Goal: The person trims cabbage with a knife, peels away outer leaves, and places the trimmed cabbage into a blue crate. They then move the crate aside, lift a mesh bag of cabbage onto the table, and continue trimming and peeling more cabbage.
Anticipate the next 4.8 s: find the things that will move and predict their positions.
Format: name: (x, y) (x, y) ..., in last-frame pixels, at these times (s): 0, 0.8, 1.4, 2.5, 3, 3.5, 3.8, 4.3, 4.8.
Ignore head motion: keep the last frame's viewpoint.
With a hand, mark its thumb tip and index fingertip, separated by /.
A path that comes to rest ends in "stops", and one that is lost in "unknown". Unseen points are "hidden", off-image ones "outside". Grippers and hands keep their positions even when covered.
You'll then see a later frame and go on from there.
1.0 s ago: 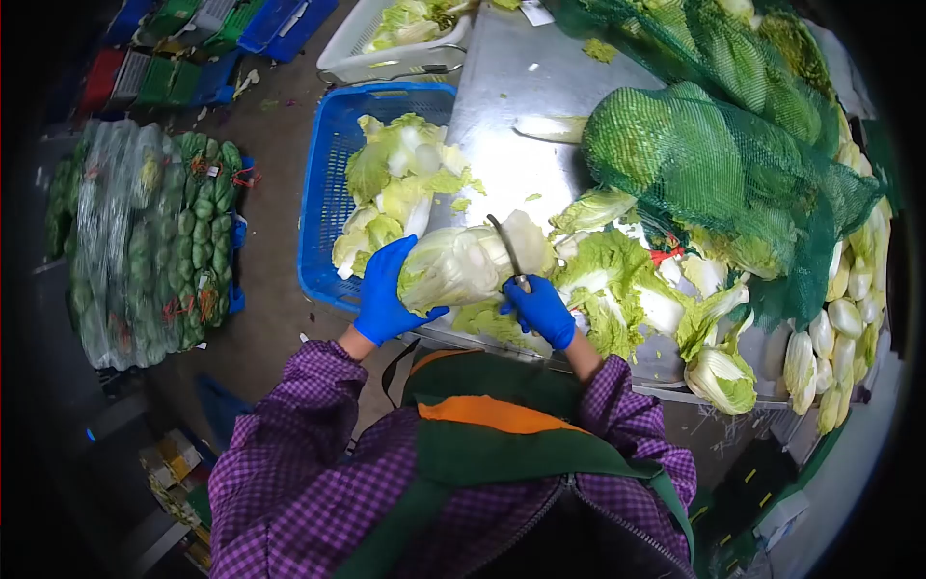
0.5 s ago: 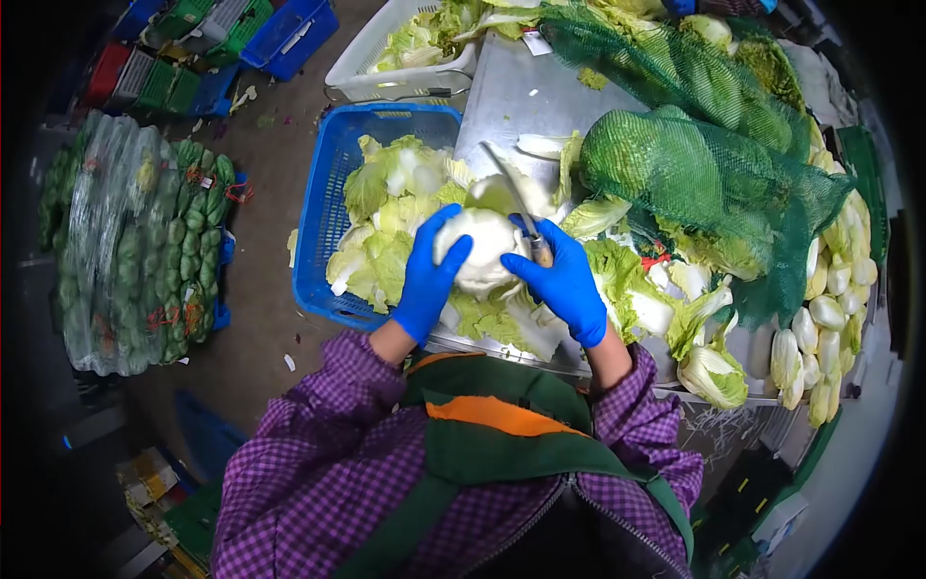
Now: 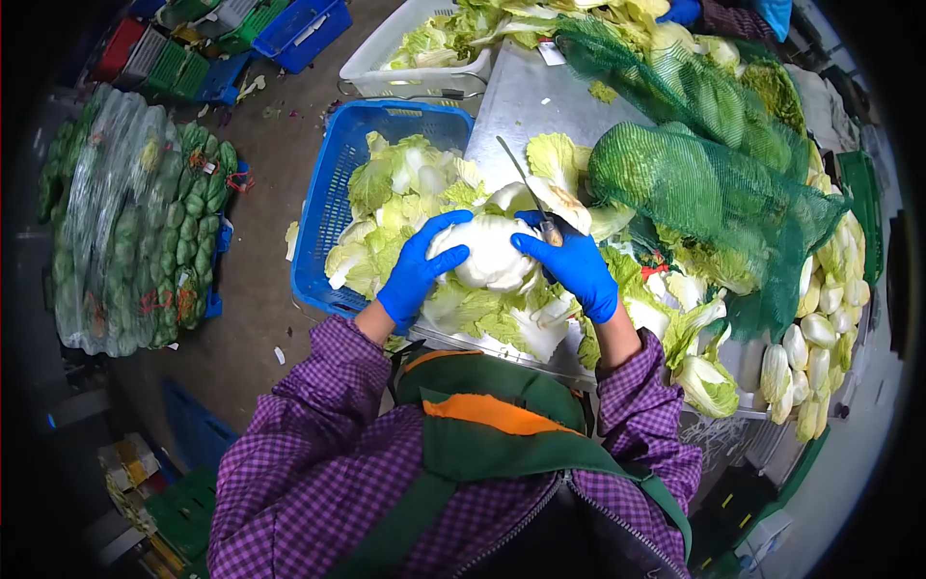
large napa cabbage: (488, 253) (464, 227) (337, 185) (374, 261) (348, 241) (416, 211) (567, 316) (778, 422) (806, 429)
curved knife: (534, 200) (480, 202) (508, 199) hidden (430, 213) (520, 206) (650, 285) hidden hidden
left hand: (465, 250)/(465, 217) (455, 248)/(464, 185) (306, 215)/(284, 184) (328, 270)/(335, 236) (391, 304)/(375, 241) (359, 211)/(437, 199) (542, 261)/(590, 311) (746, 386)/(743, 375) (646, 383)/(648, 365)
right hand: (516, 240)/(525, 222) (489, 231)/(500, 222) (488, 204)/(492, 188) (463, 178)/(471, 186) (407, 269)/(411, 231) (489, 245)/(480, 225) (648, 300)/(623, 312) (774, 456)/(778, 440) (807, 434)/(801, 436)

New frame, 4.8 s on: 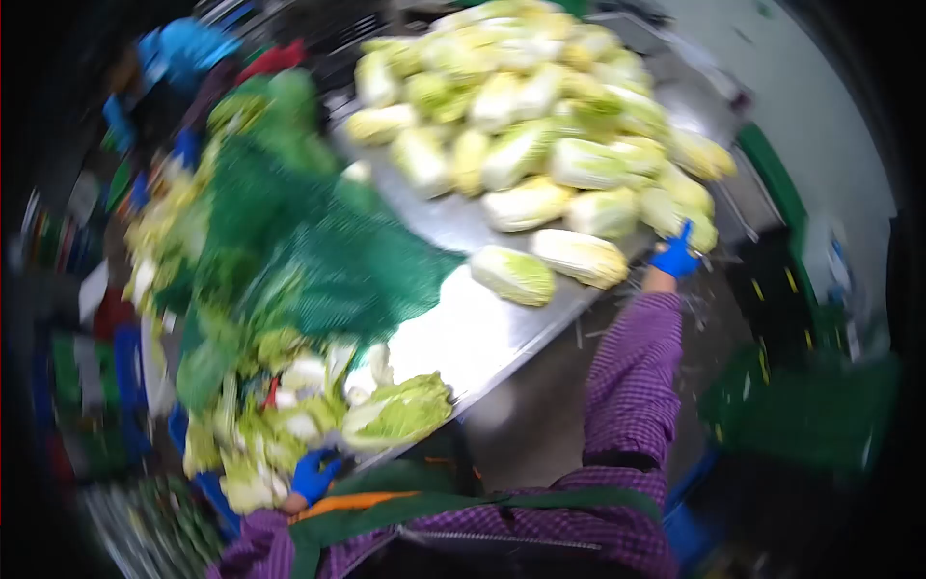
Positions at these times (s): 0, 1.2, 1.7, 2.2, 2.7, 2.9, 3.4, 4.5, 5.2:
small napa cabbage: (398, 413) (213, 470) (222, 476) (227, 471) (224, 469) (208, 474) (203, 481) (207, 481) (183, 487)
curved knife: hidden (261, 448) (226, 474) (240, 472) (244, 459) (223, 458) (182, 452) (193, 460) (166, 470)
left hand: (339, 465)/(332, 450) (198, 479)/(211, 458) (230, 492)/(200, 466) (233, 488)/(208, 461) (227, 486)/(206, 461) (212, 494)/(189, 468) (186, 488)/(183, 474) (204, 503)/(197, 491) (182, 509)/(185, 490)
right hand: (683, 220)/(682, 230) (271, 471)/(260, 450) (235, 493)/(232, 482) (245, 484)/(246, 478) (251, 469)/(255, 465) (224, 471)/(234, 470) (191, 471)/(191, 456) (204, 486)/(206, 476) (174, 494)/(177, 474)

